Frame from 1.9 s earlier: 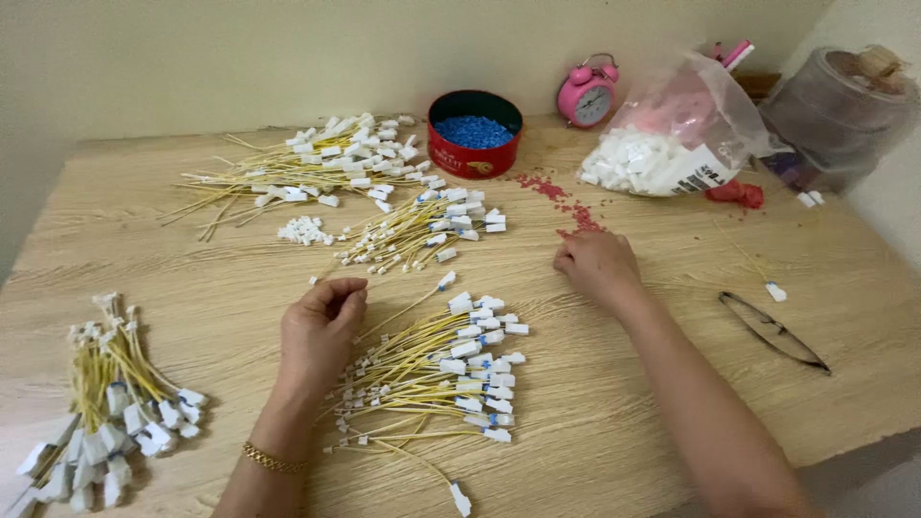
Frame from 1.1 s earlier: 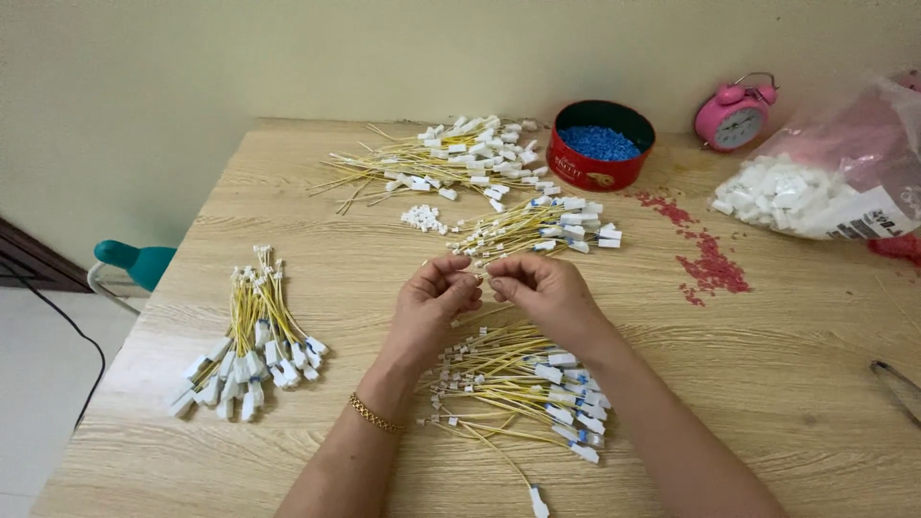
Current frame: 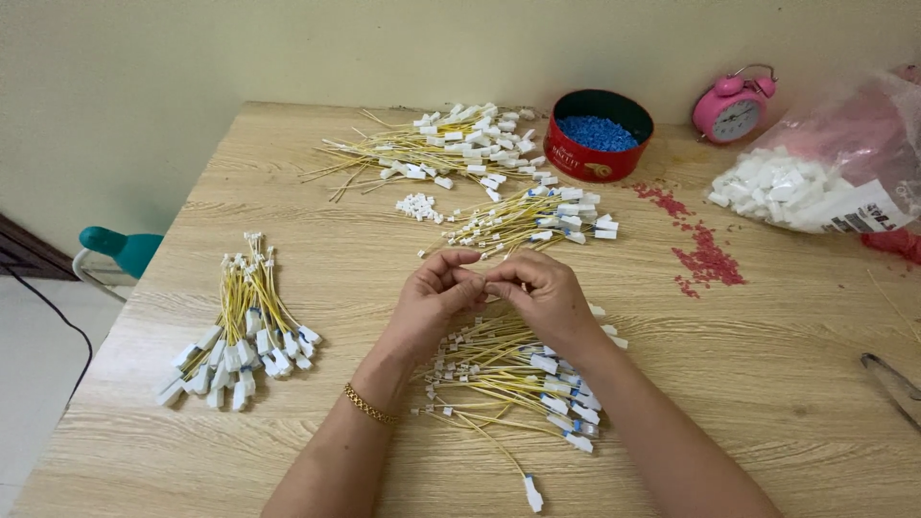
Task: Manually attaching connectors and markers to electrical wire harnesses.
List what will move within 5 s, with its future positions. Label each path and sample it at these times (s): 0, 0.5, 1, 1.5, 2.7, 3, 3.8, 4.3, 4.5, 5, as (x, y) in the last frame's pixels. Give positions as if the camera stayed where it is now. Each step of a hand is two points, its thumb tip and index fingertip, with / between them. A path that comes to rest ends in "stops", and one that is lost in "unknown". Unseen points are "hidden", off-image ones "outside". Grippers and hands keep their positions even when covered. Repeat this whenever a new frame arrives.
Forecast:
yellow wire with white connector: hidden hidden hidden hidden (517, 288) (502, 268) (492, 286) stops
left hand: (478, 280)/(478, 259) (483, 285)/(484, 257) (467, 303)/(468, 304) (537, 259)/(530, 249) (463, 265)/(467, 258) (474, 275)/(480, 268) (478, 281)/(471, 254) (480, 286)/(474, 255) stops
right hand: (490, 287)/(488, 281) (496, 289)/(489, 283) (509, 307)/(516, 301) (695, 291)/(695, 284) (649, 254)/(651, 256) (541, 273)/(531, 267) (496, 283)/(496, 274) (490, 291)/(491, 287) (490, 293)/(486, 285) (492, 288)/(483, 280)

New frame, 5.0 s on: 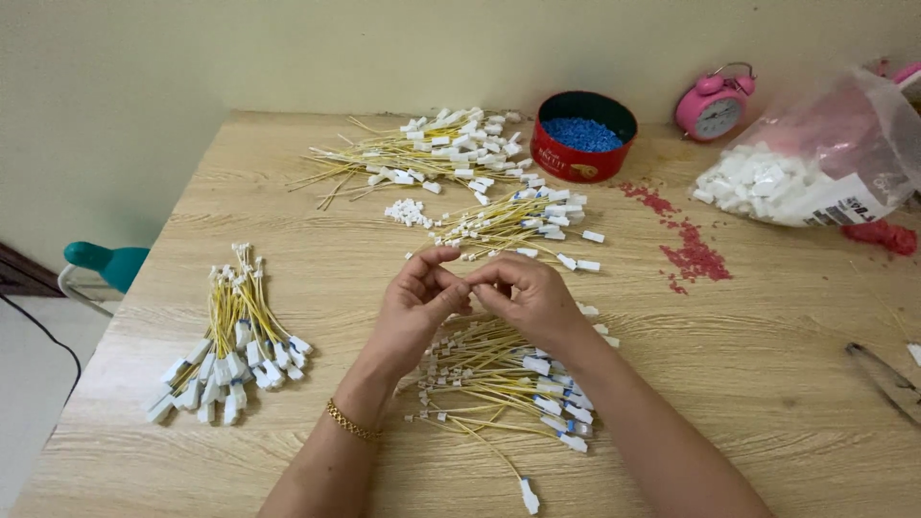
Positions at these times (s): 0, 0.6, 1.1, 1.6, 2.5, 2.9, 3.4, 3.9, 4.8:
yellow wire with white connector: (472, 292) (519, 316) hidden hidden hidden hidden hidden hidden hidden
yellow wire with white connector: hidden (545, 256) (527, 257) (520, 253) (479, 266) (479, 272) (483, 276) (485, 278) (515, 318)
left hand: (465, 287)/(461, 255) (483, 308)/(475, 308) (501, 267)/(489, 264) (481, 276)/(477, 272) (464, 272)/(467, 262) (469, 274)/(465, 253) (473, 276)/(471, 255) (473, 277)/(469, 250) (463, 326)/(470, 322)
right hand: (476, 291)/(466, 283) (555, 324)/(549, 318) (677, 275)/(680, 273) (663, 262)/(669, 264) (500, 270)/(495, 262) (489, 279)/(487, 272) (487, 278)/(490, 274) (493, 280)/(486, 276) (524, 259)/(541, 262)

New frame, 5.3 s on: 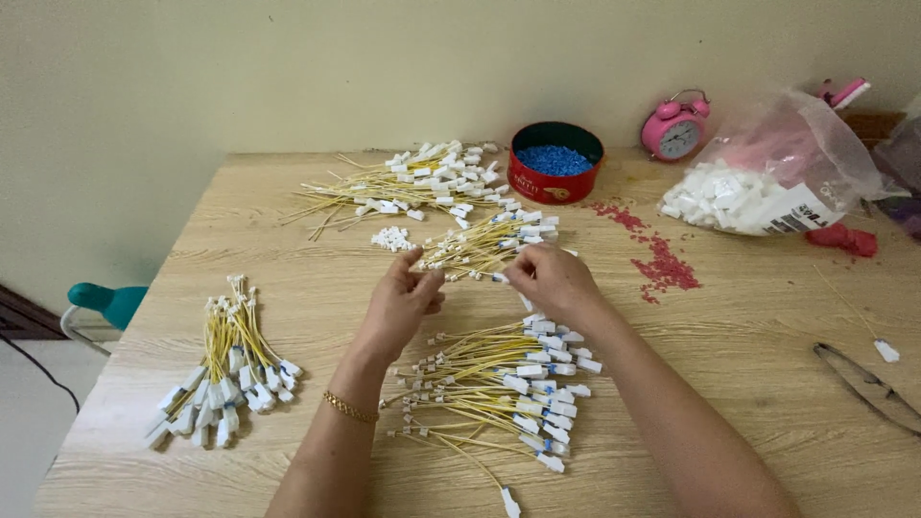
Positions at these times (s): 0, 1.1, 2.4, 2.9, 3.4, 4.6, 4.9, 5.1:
yellow wire with white connector: (482, 273) (487, 303) (485, 319) (462, 305) (462, 300) (464, 299) (459, 307) (460, 308)
left hand: (440, 275)/(427, 255) (432, 282)/(437, 281) (436, 288)/(442, 287) (444, 293)/(447, 282) (444, 293)/(444, 279) (448, 296)/(445, 272) (452, 304)/(453, 278) (446, 309)/(447, 277)
right hand: (507, 273)/(521, 281) (655, 291)/(654, 285) (544, 264)/(549, 267) (463, 300)/(458, 291) (463, 298)/(461, 291) (468, 301)/(458, 294) (464, 307)/(458, 301) (460, 307)/(453, 299)

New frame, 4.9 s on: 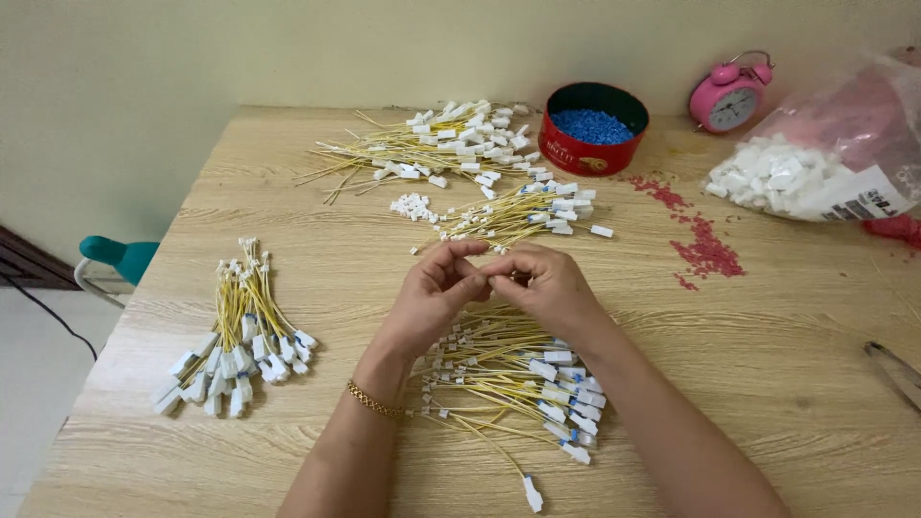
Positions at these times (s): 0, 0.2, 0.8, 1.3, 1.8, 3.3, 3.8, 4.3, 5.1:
yellow wire with white connector: (485, 279) (485, 281) (502, 298) (502, 298) (502, 298) hidden hidden hidden hidden
yellow wire with white connector: hidden hidden (497, 247) (511, 249) (538, 235) (486, 252) (489, 260) (488, 264) (492, 252)
left hand: (482, 278)/(484, 249) (476, 282)/(478, 248) (450, 242)/(451, 229) (512, 250)/(504, 244) (495, 214)/(494, 212) (476, 256)/(474, 238) (484, 262)/(483, 241) (484, 263)/(483, 238) (474, 261)/(473, 235)
right hand: (495, 282)/(488, 274) (491, 281)/(483, 272) (640, 283)/(635, 277) (712, 284)/(713, 278) (695, 272)/(699, 268) (501, 260)/(493, 252) (499, 267)/(500, 260) (496, 270)/(493, 263) (504, 266)/(502, 263)

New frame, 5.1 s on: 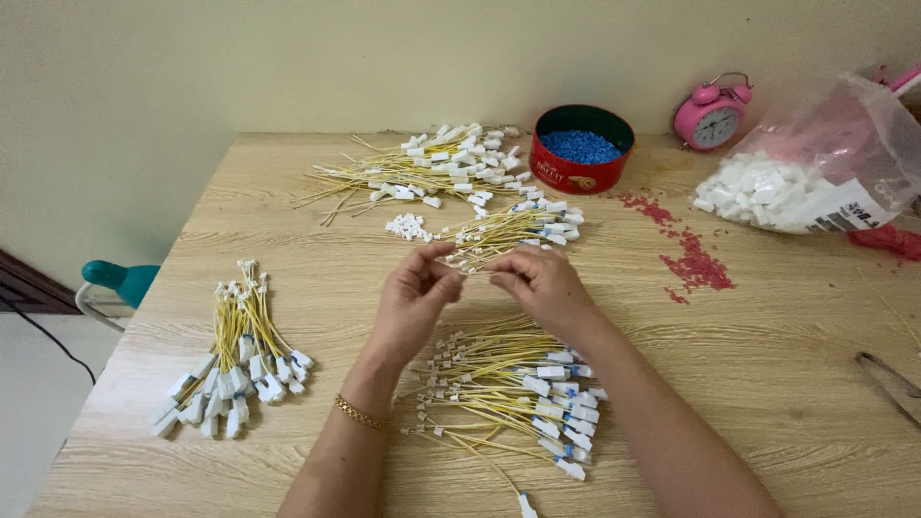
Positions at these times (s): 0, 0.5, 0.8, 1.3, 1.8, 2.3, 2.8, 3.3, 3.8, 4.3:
yellow wire with white connector: (476, 268) (490, 316) hidden hidden hidden hidden hidden hidden hidden hidden
yellow wire with white connector: hidden hidden (487, 257) (492, 255) (494, 255) (506, 244) (490, 253) (459, 260) (457, 270) (461, 277)
left hand: (459, 277)/(457, 252) (443, 312)/(443, 301) (455, 265)/(449, 258) (460, 257)/(455, 253) (456, 233)/(456, 232) (456, 218)/(459, 214) (432, 236)/(440, 226) (430, 260)/(433, 248) (447, 271)/(442, 249) (452, 277)/(449, 254)
right hand: (488, 281)/(486, 278) (531, 310)/(527, 304) (621, 272)/(625, 268) (690, 294)/(691, 289) (658, 288)/(664, 292) (660, 269)/(673, 276) (603, 247)/(589, 245) (482, 266)/(475, 255) (464, 269)/(460, 262) (460, 280)/(461, 269)

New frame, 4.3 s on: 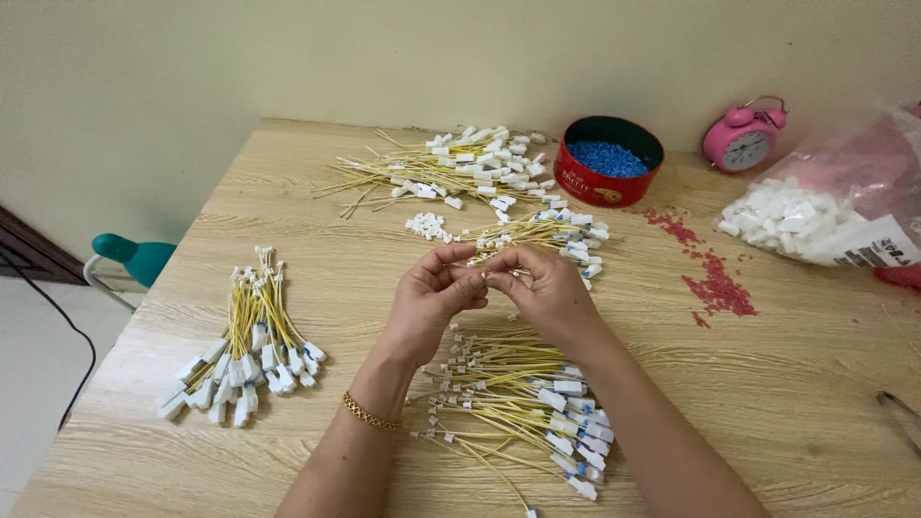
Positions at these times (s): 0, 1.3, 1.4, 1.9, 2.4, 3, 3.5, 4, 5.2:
yellow wire with white connector: (485, 276) (515, 328) (524, 330) hidden hidden hidden hidden hidden hidden
yellow wire with white connector: hidden (548, 299) (548, 299) (545, 303) (561, 276) (555, 274) (539, 280) (494, 275) (500, 290)
left hand: (475, 276)/(473, 252) (472, 327)/(475, 316) (477, 341)/(473, 339) (512, 306)/(501, 305) (503, 273)/(500, 265) (489, 285)/(493, 277) (485, 282)/(488, 274) (474, 272)/(475, 264) (489, 282)/(485, 259)
right hand: (485, 280)/(487, 268) (559, 328)/(551, 318) (575, 328)/(567, 321) (720, 295)/(723, 291) (692, 306)/(696, 312) (703, 283)/(707, 290) (675, 275)/(677, 281) (514, 277)/(508, 271) (501, 291)/(504, 286)

